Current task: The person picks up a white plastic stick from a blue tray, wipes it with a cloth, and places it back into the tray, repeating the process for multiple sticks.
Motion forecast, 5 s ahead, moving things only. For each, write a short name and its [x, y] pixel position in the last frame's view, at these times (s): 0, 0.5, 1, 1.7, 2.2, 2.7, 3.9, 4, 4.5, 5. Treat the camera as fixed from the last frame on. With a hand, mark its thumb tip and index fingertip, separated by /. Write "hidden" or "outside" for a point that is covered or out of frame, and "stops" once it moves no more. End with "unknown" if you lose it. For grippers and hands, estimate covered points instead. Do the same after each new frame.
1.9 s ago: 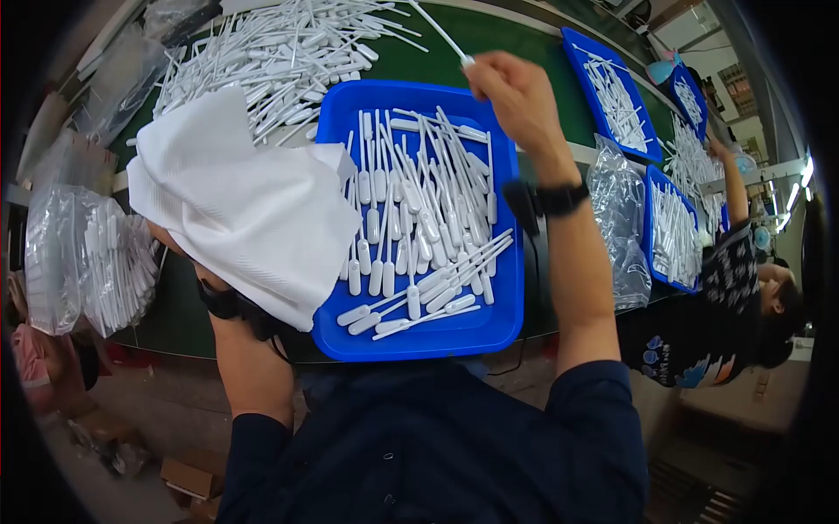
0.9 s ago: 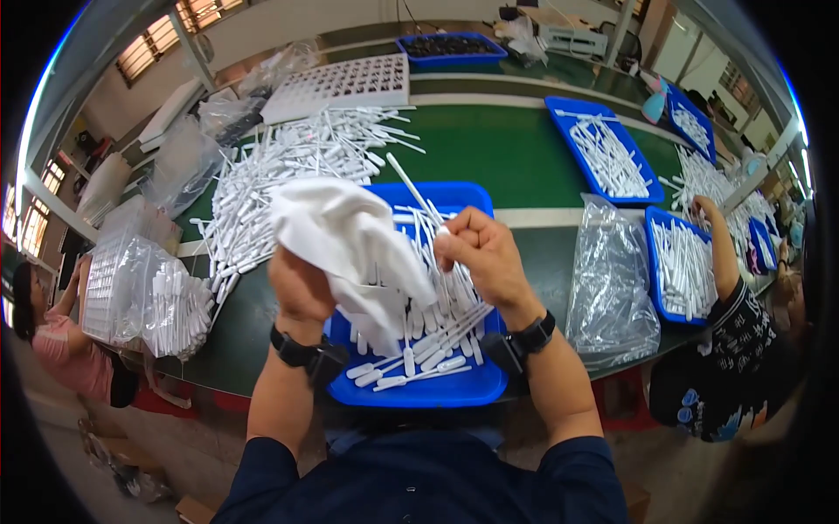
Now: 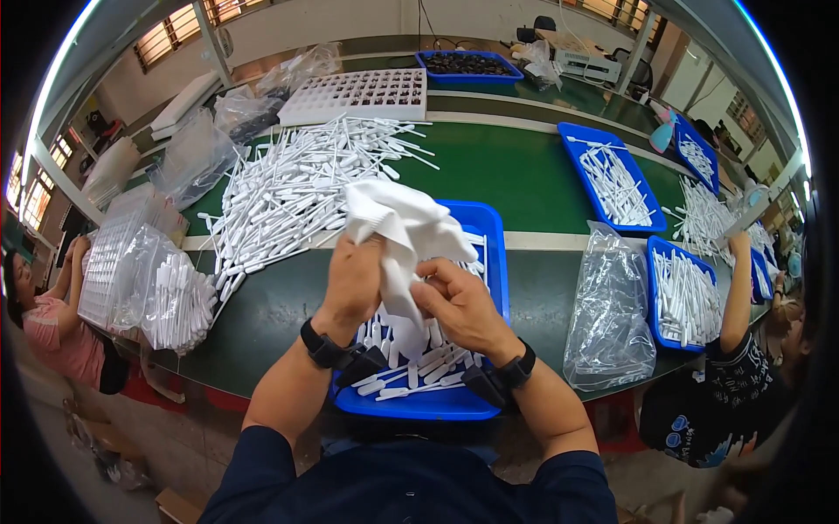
white cloth: [404, 242] [419, 306] [422, 313] [401, 300] [379, 283] [386, 282] [396, 281] [400, 294] [408, 312] [399, 297]
white plastic stick: [410, 272] [422, 243] [452, 264] [426, 268] hidden hidden hidden hidden hidden hidden
white plastic stick: hidden hidden hidden hidden hidden [403, 155] [376, 235] [386, 238] [446, 257] [434, 256]
left hand: [382, 230]/[402, 217] [421, 282]/[433, 271] [419, 312]/[438, 298] [376, 248]/[391, 244] [348, 240]/[365, 229] [365, 245]/[382, 238] [397, 259]/[411, 250] [403, 269]/[417, 262] [410, 307]/[428, 288] [400, 282]/[410, 261]
right hand: [414, 296]/[407, 287] [449, 262]/[442, 243] [468, 245]/[455, 252] [444, 272]/[441, 270] [438, 223]/[443, 217] [412, 168]/[420, 166] [408, 285]/[411, 266] [425, 274]/[429, 258] [458, 234]/[449, 240] [458, 236]/[447, 241]

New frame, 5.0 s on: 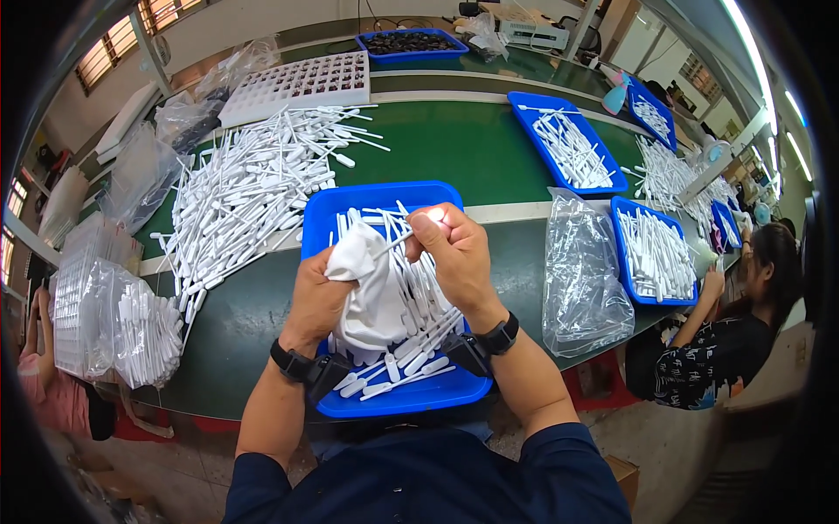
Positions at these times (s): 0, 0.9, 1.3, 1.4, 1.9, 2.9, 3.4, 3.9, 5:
white cloth: [367, 288] [332, 272] [317, 260] [333, 256] [330, 254] [328, 234] [364, 253] [387, 295] [366, 289]
white plastic stick: [397, 241] [363, 256] [359, 275] [368, 268] [376, 285] hidden hidden hidden hidden
white plastic stick: hidden hidden hidden hidden hidden [352, 260] [322, 231] [383, 251] [391, 248]
left hand: [365, 273]/[373, 250] [307, 255]/[313, 248] [320, 275]/[328, 267] [337, 266]/[342, 253] [324, 236]/[330, 224] [305, 217]/[321, 193] [354, 257]/[372, 245] [390, 302]/[404, 286] [351, 278]/[366, 261]
right hand: [420, 218]/[410, 224] [399, 239]/[397, 248] [401, 259]/[416, 288] [413, 248]/[426, 275] [425, 200]/[440, 210] [357, 270]/[357, 256] [370, 271]/[366, 269] [392, 253]/[388, 250] [414, 236]/[409, 243]

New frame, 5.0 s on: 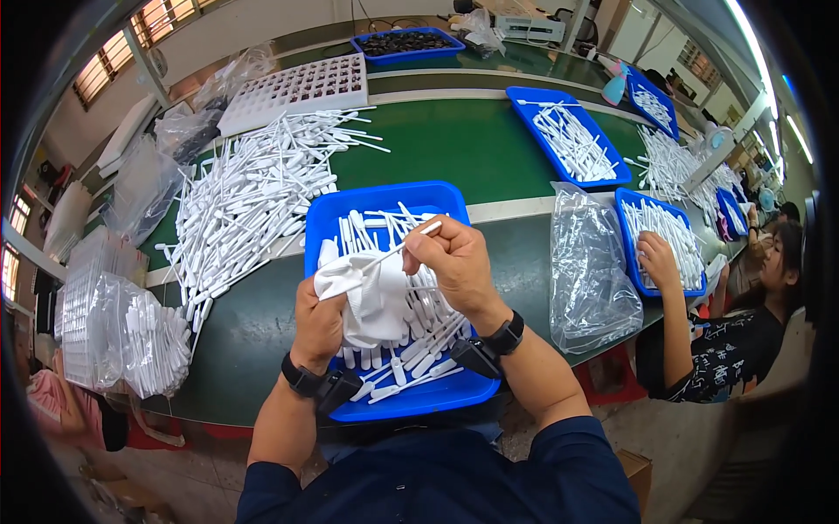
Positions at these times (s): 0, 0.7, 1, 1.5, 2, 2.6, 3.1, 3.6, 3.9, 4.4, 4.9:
white cloth: [368, 293] [344, 300] [335, 283] [350, 272] [350, 279] [358, 255] [373, 227] [395, 277] [396, 296] [386, 297] [366, 295]
white plastic stick: [392, 252] [382, 275] [420, 285] hidden hidden hidden hidden hidden hidden hidden hidden
white plastic stick: hidden hidden hidden [328, 181] [350, 172] [408, 250] [389, 272] [407, 239] [425, 262] [422, 257] [398, 266]
left hand: [353, 283]/[367, 265] [329, 286]/[341, 285] [322, 272]/[324, 243] [305, 246]/[336, 226] [310, 247]/[342, 230] [324, 234]/[353, 215] [350, 226]/[358, 196] [393, 276]/[406, 254] [401, 299]/[417, 272] [378, 301]/[394, 278] [347, 271]/[354, 253]
right hand: [415, 238]/[410, 246] [409, 253]/[411, 270] [442, 249]/[446, 262] [334, 177]/[333, 173] [385, 196]/[391, 190] [413, 264]/[416, 258] [389, 291]/[387, 271] [427, 249]/[421, 252] [435, 246]/[424, 256] [446, 229]/[441, 247] [437, 244]/[437, 257]

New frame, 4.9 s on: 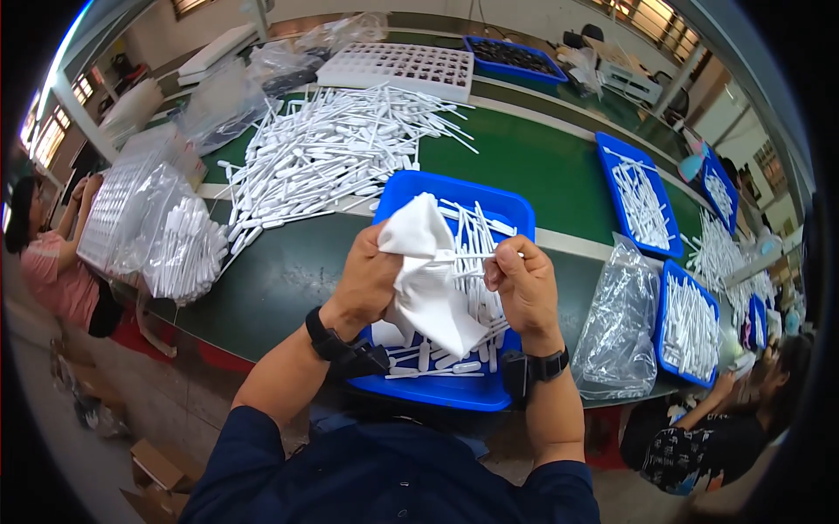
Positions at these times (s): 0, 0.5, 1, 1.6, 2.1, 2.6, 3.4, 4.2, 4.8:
white cloth: [429, 272] [405, 267] [440, 274] [397, 239] [426, 219] [446, 235] [447, 239] [456, 263] [451, 260]
white plastic stick: hidden hidden [353, 194] [445, 148] [442, 248] [426, 206] [427, 211] [492, 261] [485, 257]
left hand: [419, 244]/[432, 230] [366, 226]/[402, 208] [415, 255]/[432, 240] [349, 207]/[393, 194] [402, 197]/[410, 181] [440, 251]/[455, 241] [435, 271]/[451, 256] [460, 282]/[476, 274] [451, 260]/[465, 248]
right hand: [506, 250]/[502, 262] [512, 245]/[514, 241] [357, 193]/[361, 191] [474, 178]/[471, 172] [452, 270]/[453, 264] [453, 257]/[448, 246] [447, 276]/[442, 268] [531, 241]/[513, 244] [526, 244]/[507, 249]

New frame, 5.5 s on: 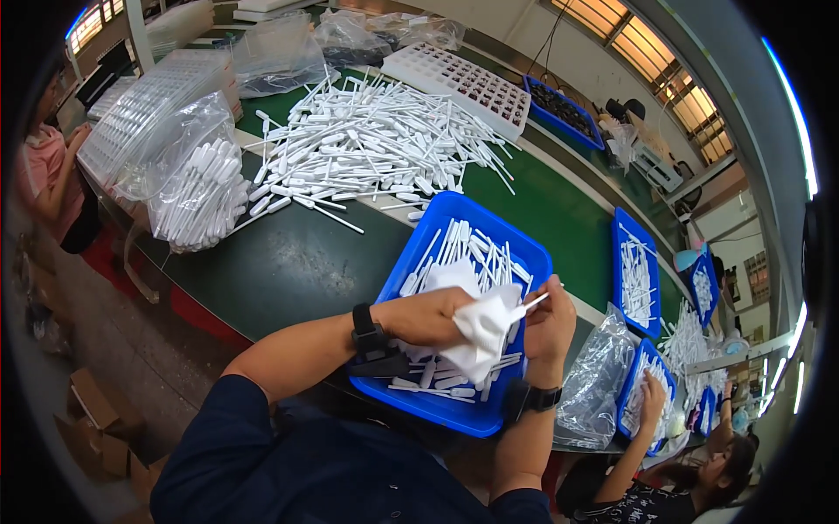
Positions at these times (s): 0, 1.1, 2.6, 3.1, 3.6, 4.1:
white cloth: [477, 325] [468, 337] [445, 272] [458, 286] [462, 331] [457, 327]
white plastic stick: hidden [447, 152] [460, 277] [461, 227] [508, 276] [512, 274]
left hand: [483, 339]/[494, 337] [481, 331]/[499, 333] [446, 235]/[458, 229] [457, 283]/[471, 275] [468, 328]/[488, 314] [452, 320]/[480, 307]
right hand: [558, 279]/[539, 284] [449, 161]/[458, 155] [473, 302]/[475, 294] [476, 291]/[463, 277] [509, 276]/[494, 276] [514, 277]/[496, 277]

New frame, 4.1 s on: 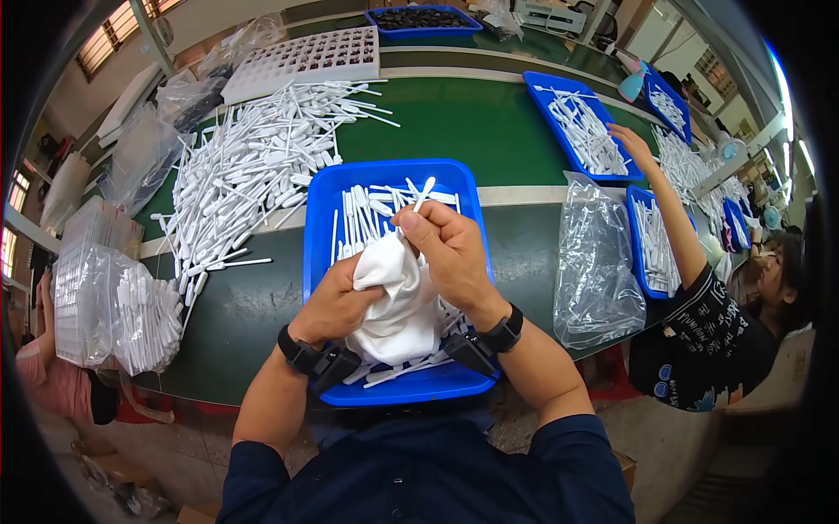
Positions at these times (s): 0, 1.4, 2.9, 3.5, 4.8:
white cloth: [393, 299] [366, 293] [375, 265] [367, 263] [350, 261]
white plastic stick: hidden hidden [342, 206] [318, 204] [369, 256]
left hand: [384, 295]/[405, 265] [331, 244]/[366, 228] [378, 245]/[387, 230] [365, 244]/[364, 224] [326, 237]/[325, 215]
right hand: [408, 219]/[396, 229] [411, 185]/[422, 187] [377, 272]/[369, 250] [385, 257]/[383, 245] [373, 266]/[369, 272]

